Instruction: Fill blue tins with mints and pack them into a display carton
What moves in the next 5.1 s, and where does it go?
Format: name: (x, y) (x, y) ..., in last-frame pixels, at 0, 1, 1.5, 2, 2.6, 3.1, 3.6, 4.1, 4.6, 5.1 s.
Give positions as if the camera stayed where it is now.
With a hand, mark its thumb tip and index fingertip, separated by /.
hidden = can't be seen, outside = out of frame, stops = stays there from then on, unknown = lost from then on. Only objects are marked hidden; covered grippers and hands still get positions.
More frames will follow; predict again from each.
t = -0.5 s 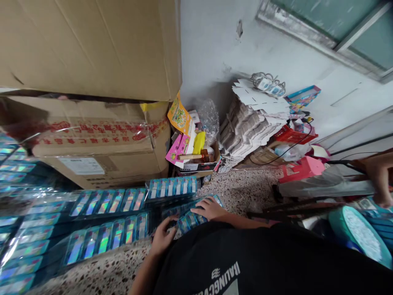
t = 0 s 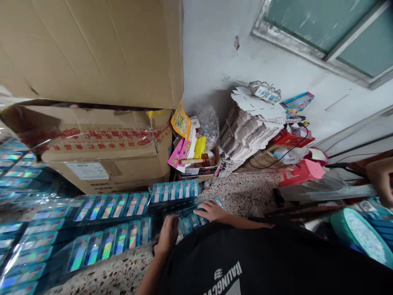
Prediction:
plastic-wrapped pack of blue tins: (199, 217) (200, 214) (200, 212) (202, 212) (207, 215) (206, 214) stops
right hand: (201, 220)/(194, 212) (201, 217)/(195, 209) (201, 216)/(194, 208) (205, 219)/(197, 207) (214, 221)/(201, 207) (212, 217)/(199, 208) (211, 219)/(199, 209) (210, 222)/(198, 209) (208, 224)/(197, 208) (206, 224)/(196, 207)

